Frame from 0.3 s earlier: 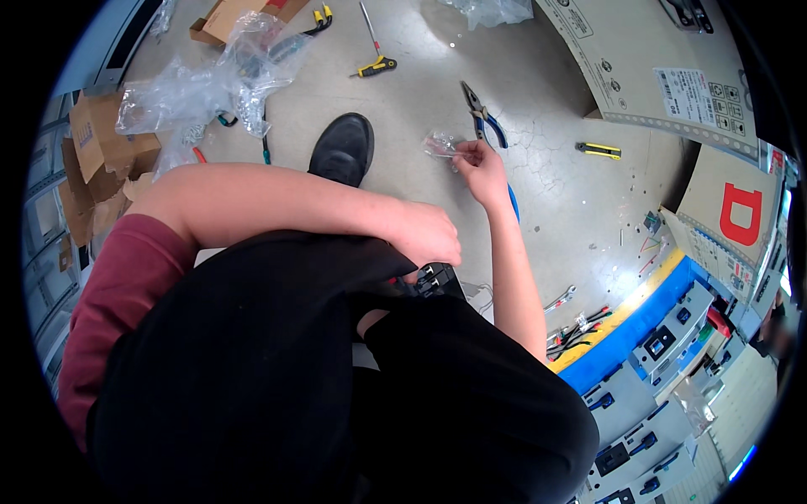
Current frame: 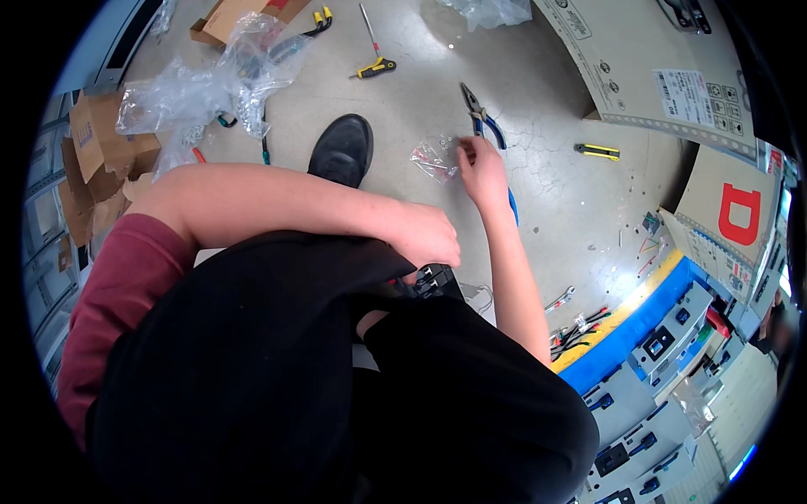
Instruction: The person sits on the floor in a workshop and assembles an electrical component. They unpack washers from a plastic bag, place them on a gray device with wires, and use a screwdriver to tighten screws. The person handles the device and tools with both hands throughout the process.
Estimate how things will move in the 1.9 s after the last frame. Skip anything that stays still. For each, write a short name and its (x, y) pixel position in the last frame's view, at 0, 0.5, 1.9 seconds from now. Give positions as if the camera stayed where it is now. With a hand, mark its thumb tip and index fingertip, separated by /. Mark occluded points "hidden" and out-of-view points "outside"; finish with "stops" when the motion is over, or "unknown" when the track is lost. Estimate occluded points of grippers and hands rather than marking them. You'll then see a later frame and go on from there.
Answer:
left hand: (407, 277)/(436, 263) (402, 278)/(431, 265) (396, 264)/(427, 254)
right hand: (457, 151)/(460, 143) (458, 149)/(461, 145) (432, 255)/(432, 251)

